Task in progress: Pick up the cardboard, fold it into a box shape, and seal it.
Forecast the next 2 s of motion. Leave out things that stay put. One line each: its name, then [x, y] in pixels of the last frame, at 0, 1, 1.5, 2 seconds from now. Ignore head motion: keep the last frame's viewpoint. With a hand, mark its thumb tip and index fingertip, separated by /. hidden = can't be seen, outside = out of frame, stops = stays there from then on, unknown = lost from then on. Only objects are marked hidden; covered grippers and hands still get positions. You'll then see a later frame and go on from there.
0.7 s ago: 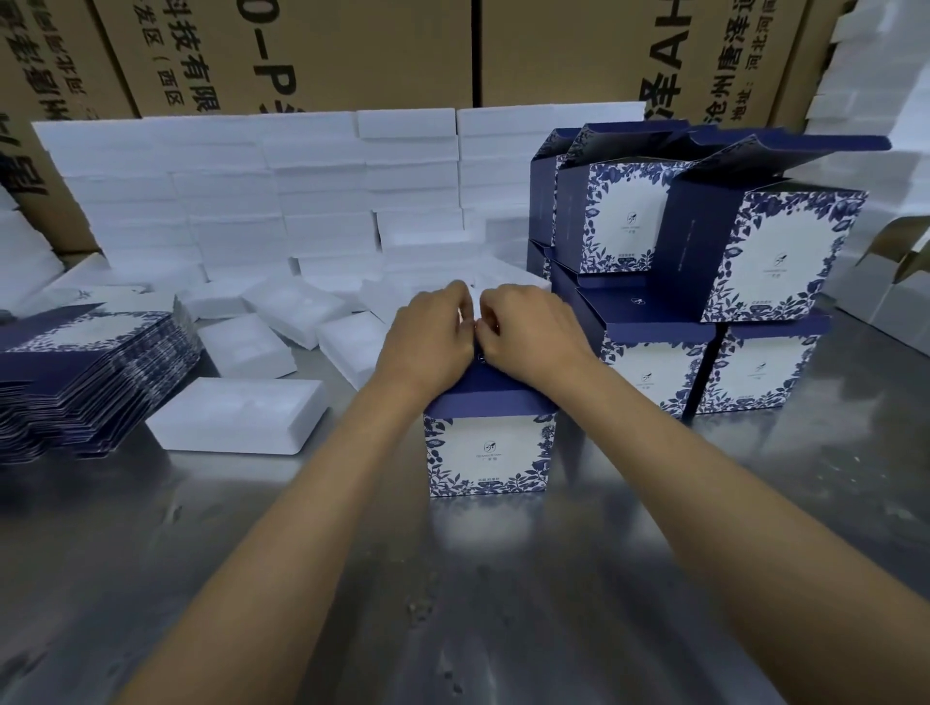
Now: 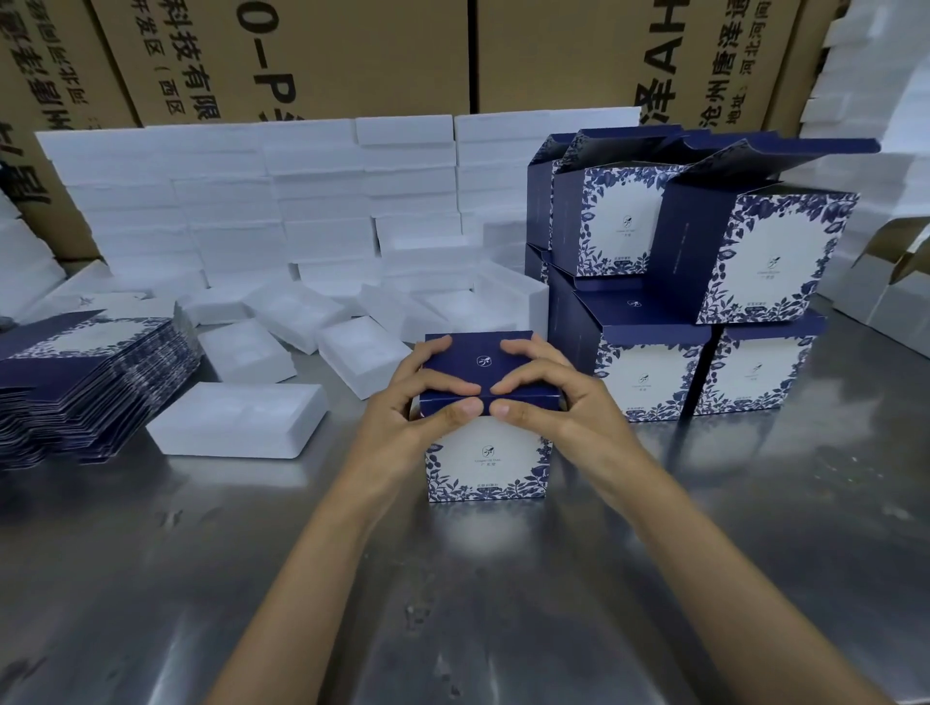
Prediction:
navy and white floral box: [487, 420] [494, 415] [588, 220] [651, 264]
left hand: [481, 404]/[476, 389] [474, 423]/[455, 356] [570, 282]/[503, 181] [615, 321]/[583, 255]
right hand: [489, 414]/[495, 394] [546, 404]/[553, 373] [679, 168]/[677, 172] [698, 311]/[709, 271]

